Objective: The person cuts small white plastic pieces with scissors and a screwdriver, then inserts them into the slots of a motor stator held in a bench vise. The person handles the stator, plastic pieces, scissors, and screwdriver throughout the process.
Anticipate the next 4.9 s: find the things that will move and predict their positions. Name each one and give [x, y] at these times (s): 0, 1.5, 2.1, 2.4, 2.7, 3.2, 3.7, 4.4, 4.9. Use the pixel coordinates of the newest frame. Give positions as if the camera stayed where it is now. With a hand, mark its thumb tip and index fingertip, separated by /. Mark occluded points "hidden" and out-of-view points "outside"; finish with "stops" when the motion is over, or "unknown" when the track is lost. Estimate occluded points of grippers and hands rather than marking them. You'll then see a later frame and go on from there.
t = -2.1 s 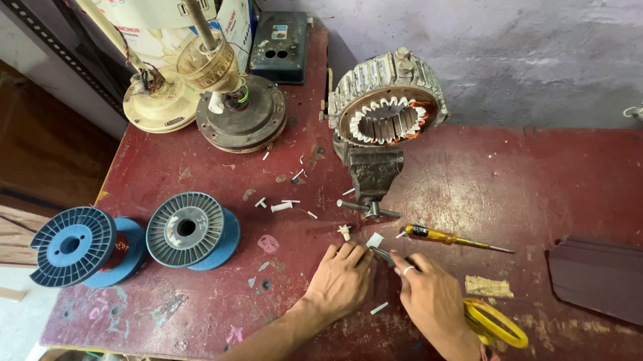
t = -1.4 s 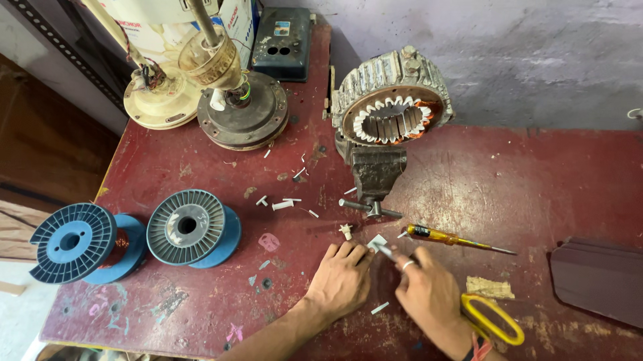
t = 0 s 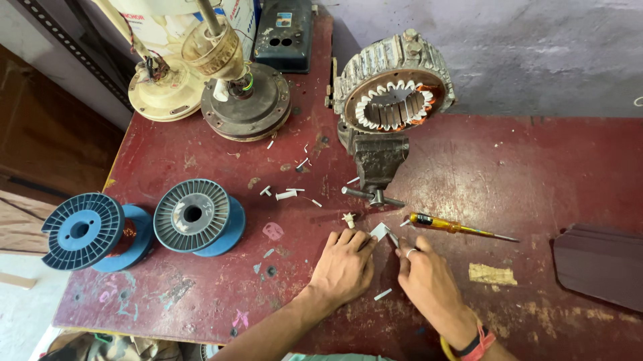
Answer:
yellow-handled scissors: [424, 296] [432, 292] [488, 268] [455, 288] [444, 277] [430, 236] [467, 227] [412, 235] [409, 235]
white rectangular plastic piece: [380, 232] [376, 234] [372, 232] [375, 236] [375, 237] [376, 239] [377, 242] [380, 195] [371, 191]
left hand: [369, 259]/[372, 238] [370, 247]/[369, 236] [355, 244]/[361, 224] [366, 241]/[369, 229] [366, 253]/[369, 233] [364, 257]/[369, 240] [373, 254]/[371, 251] [391, 211]/[396, 190] [388, 195]/[392, 188]
right hand: [407, 263]/[401, 252] [395, 254]/[396, 243] [481, 246]/[470, 246] [433, 254]/[425, 247] [415, 254]/[415, 237] [432, 270]/[436, 252] [443, 283]/[456, 232] [391, 305]/[417, 234] [394, 305]/[411, 242]

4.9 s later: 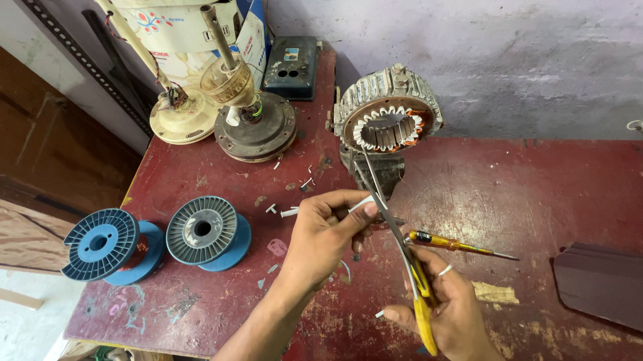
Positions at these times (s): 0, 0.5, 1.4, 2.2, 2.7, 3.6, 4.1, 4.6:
yellow-handled scissors: [402, 248] [404, 249] [402, 253] [400, 258] [397, 261] [403, 245] [394, 236] [398, 237]
white rectangular plastic piece: [362, 204] [365, 212] [367, 213] [371, 223] [374, 230] [368, 199] [365, 203] [370, 198]
left hand: [376, 206]/[381, 201] [382, 215]/[384, 213] [385, 217]/[386, 213] [385, 228]/[387, 226] [381, 239]/[383, 239] [364, 201]/[368, 183] [377, 204]/[377, 199] [372, 195]/[369, 192]
right hand: [388, 314]/[405, 254] [387, 316]/[404, 251] [384, 315]/[397, 260] [378, 319]/[391, 265] [374, 322]/[387, 268] [378, 301]/[396, 252] [370, 294]/[400, 247] [369, 293]/[401, 242]

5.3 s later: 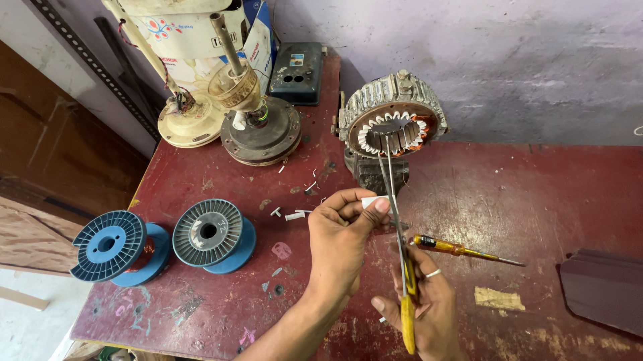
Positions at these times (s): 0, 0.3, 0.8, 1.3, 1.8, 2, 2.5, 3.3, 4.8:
yellow-handled scissors: [401, 246] [400, 248] [401, 245] [402, 247] [403, 249] [404, 249] [402, 247] [404, 249] [464, 223]
white rectangular plastic piece: [375, 203] [376, 205] [380, 208] [381, 210] [384, 214] [384, 216] [383, 213] [385, 220] [389, 205]
left hand: [383, 202]/[379, 196] [385, 203]/[377, 196] [390, 209]/[382, 200] [391, 210]/[385, 202] [394, 215]/[387, 207] [395, 217]/[387, 210] [392, 216]/[385, 206] [393, 222]/[389, 213] [375, 210]/[371, 194]
right hand: [375, 302]/[397, 248] [374, 302]/[393, 254] [374, 303]/[391, 254] [372, 301]/[390, 256] [372, 302]/[389, 258] [375, 301]/[389, 255] [369, 306]/[384, 249] [372, 300]/[389, 253] [399, 215]/[399, 206]

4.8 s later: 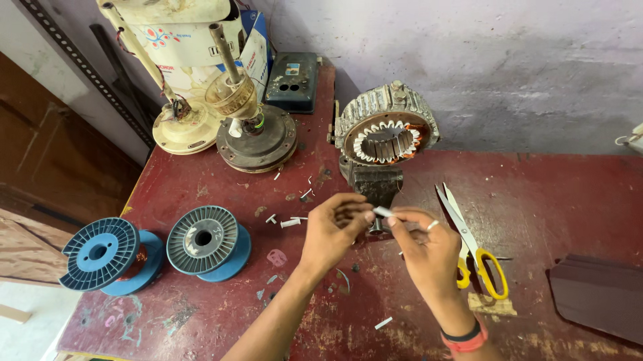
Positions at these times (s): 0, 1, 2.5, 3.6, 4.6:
yellow screwdriver: [482, 257] [482, 257] [482, 257] [482, 257] [433, 247]
white rectangular plastic piece: [383, 213] [381, 145] [393, 201] [383, 237] [361, 260]
left hand: [369, 217]/[364, 201] [338, 239]/[331, 239] [338, 231]/[340, 230] [384, 235]/[387, 231] [360, 269]/[349, 247]
right hand: [392, 222]/[392, 214] [380, 179]/[383, 160] [402, 216]/[401, 216] [391, 244]/[388, 235] [429, 254]/[426, 241]

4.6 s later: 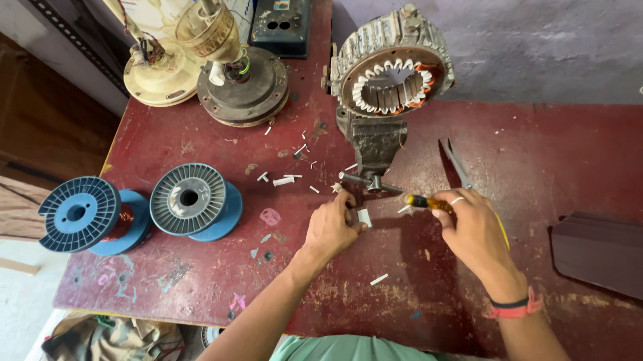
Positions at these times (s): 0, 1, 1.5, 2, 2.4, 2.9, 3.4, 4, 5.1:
yellow screwdriver: [442, 205] [408, 240] [411, 253] [407, 257] [406, 259] [409, 266] [413, 260] [432, 255] [433, 249]
left hand: [363, 227]/[352, 205] [362, 221]/[363, 210] [364, 224]/[363, 209] [363, 226]/[363, 208] [364, 226]/[364, 209] [367, 228]/[366, 208] [367, 228]/[365, 208] [366, 232]/[365, 219] [369, 229]/[373, 215]
right hand: [437, 212]/[435, 199] [387, 242]/[397, 236] [387, 241]/[392, 238] [384, 248]/[389, 245] [379, 248]/[387, 247] [382, 252]/[388, 253] [378, 247]/[385, 246] [392, 245]/[397, 244] [386, 249]/[392, 250]

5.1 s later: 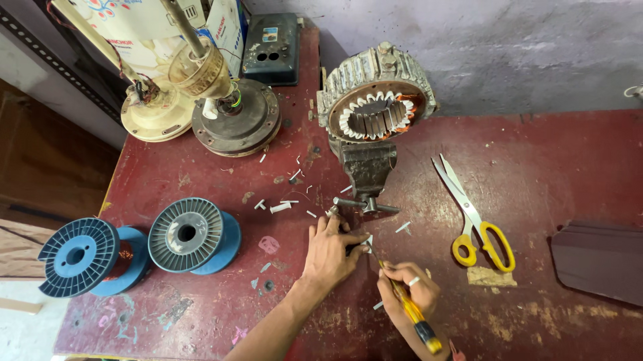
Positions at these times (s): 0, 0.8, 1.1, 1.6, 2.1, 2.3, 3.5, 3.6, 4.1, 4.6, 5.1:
yellow-handled scissors: [472, 216] [472, 216] [472, 216] [473, 216] [492, 202] [516, 215] [415, 250] [414, 250] stops
yellow screwdriver: [399, 292] [487, 301] [452, 273] [420, 287] stops
white rectangular plastic piece: [368, 243] [367, 241] [364, 241] [373, 232] [363, 193] [363, 187] [396, 206] [395, 206] [392, 209] [397, 216] [394, 216]
left hand: [364, 251]/[367, 236] [365, 249]/[365, 229] [362, 249]/[360, 231] [370, 230]/[369, 230] [362, 194]/[363, 181] [360, 190]/[359, 174] [397, 216]/[397, 187] [395, 215]/[396, 187] [393, 217]/[393, 189] [399, 224]/[388, 184] [398, 223]/[388, 185]
right hand: [381, 271]/[387, 272] [424, 247]/[426, 246] [420, 243]/[427, 244] [466, 250]/[487, 224] [507, 246]/[503, 218] [489, 280]/[477, 234] [393, 321]/[399, 256] [392, 318]/[399, 258] [391, 320]/[396, 256] [384, 319]/[396, 257] [385, 320]/[393, 261]

